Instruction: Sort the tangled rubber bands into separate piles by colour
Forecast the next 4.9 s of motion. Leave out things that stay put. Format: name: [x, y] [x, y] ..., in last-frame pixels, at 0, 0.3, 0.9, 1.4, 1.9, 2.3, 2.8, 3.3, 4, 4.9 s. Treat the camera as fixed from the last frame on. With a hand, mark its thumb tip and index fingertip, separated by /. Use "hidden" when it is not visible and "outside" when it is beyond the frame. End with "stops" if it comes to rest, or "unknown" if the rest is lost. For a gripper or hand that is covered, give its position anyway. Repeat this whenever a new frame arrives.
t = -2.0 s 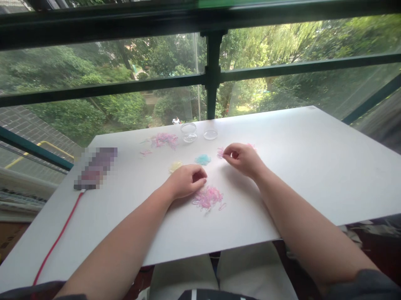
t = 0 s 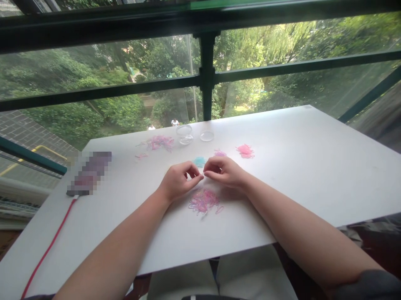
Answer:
purple rubber band: [204, 174] [204, 173] [226, 152] [224, 155] [223, 156] hidden hidden hidden hidden hidden
left hand: [202, 178]/[198, 177] [201, 177]/[197, 177] [198, 174]/[196, 175] [198, 179]/[196, 179] [198, 182]/[196, 184] [201, 195]/[197, 189] [198, 184]/[199, 187] [194, 189]/[200, 187] stops
right hand: [207, 174]/[207, 176] [208, 173]/[208, 175] [229, 151]/[227, 153] [227, 154]/[225, 157] [226, 156]/[226, 158] [227, 154]/[223, 156] [215, 189]/[210, 184] [209, 184]/[204, 185] [216, 184]/[211, 185] [211, 180]/[209, 182]

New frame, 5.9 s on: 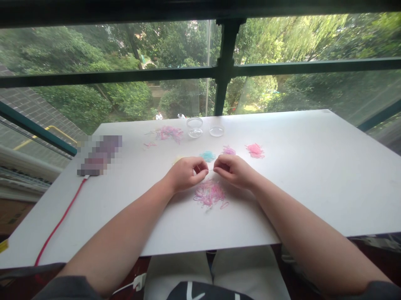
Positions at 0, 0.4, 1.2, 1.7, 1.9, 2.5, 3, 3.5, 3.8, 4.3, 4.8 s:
light blue rubber band: [211, 170] [211, 170] [209, 168] [208, 172] [207, 171] [204, 165] [206, 155] hidden hidden hidden hidden
left hand: [206, 173]/[206, 174] [205, 172]/[206, 173] [206, 172]/[206, 173] [203, 174]/[205, 176] [203, 174]/[204, 176] [202, 166]/[202, 167] [203, 157]/[205, 155] [205, 165]/[207, 164] [209, 186]/[204, 183] [207, 202]/[204, 186] [205, 191]/[204, 183]
right hand: [217, 171]/[217, 173] [220, 171]/[220, 173] [213, 174]/[211, 170] [216, 169]/[218, 172] [219, 167]/[221, 170] [224, 161]/[224, 163] [220, 167]/[219, 169] [222, 177]/[218, 178] [227, 193]/[220, 183] [231, 208]/[232, 198] [236, 196]/[233, 198]

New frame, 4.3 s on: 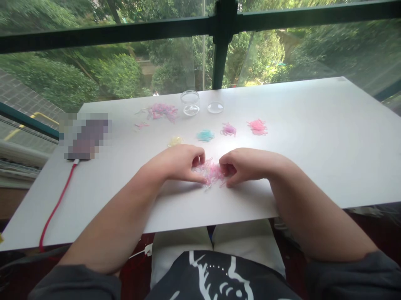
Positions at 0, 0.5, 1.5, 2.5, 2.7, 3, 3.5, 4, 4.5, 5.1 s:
purple rubber band: hidden [223, 174] [216, 156] [231, 133] [232, 133] [230, 134] hidden hidden hidden hidden
yellow rubber band: hidden hidden hidden hidden hidden hidden hidden [194, 171] [196, 169] [200, 159]
left hand: [205, 182]/[201, 166] [202, 171]/[201, 164] [209, 158]/[211, 156] [204, 150]/[207, 149] [204, 151]/[207, 150] [204, 150]/[207, 150] [200, 151]/[200, 155] [187, 173]/[192, 173] [192, 171]/[192, 173] [197, 158]/[197, 160]
right hand: [230, 186]/[230, 177] [234, 175]/[231, 177] [220, 160]/[222, 160] [236, 135]/[234, 136] [237, 133]/[235, 135] [236, 133]/[233, 134] [245, 126]/[239, 126] [228, 160]/[219, 162] [226, 163]/[221, 167] [220, 159]/[214, 160]

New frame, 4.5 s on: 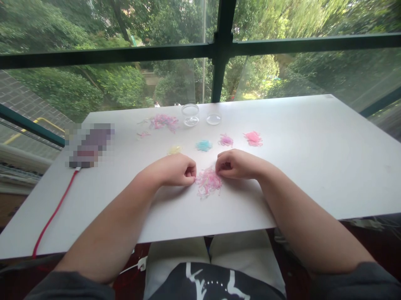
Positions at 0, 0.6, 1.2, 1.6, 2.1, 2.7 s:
yellow rubber band: [195, 178] [199, 168] [204, 168] [203, 166] [181, 150] [174, 149]
left hand: [191, 180]/[191, 181] [196, 167]/[197, 169] [201, 169]/[201, 170] [200, 168]/[200, 170] [179, 153]/[179, 153] [172, 150]/[172, 151]
right hand: [225, 173]/[219, 177] [218, 169]/[213, 169] [219, 168]/[216, 169] [221, 167]/[218, 168] stops

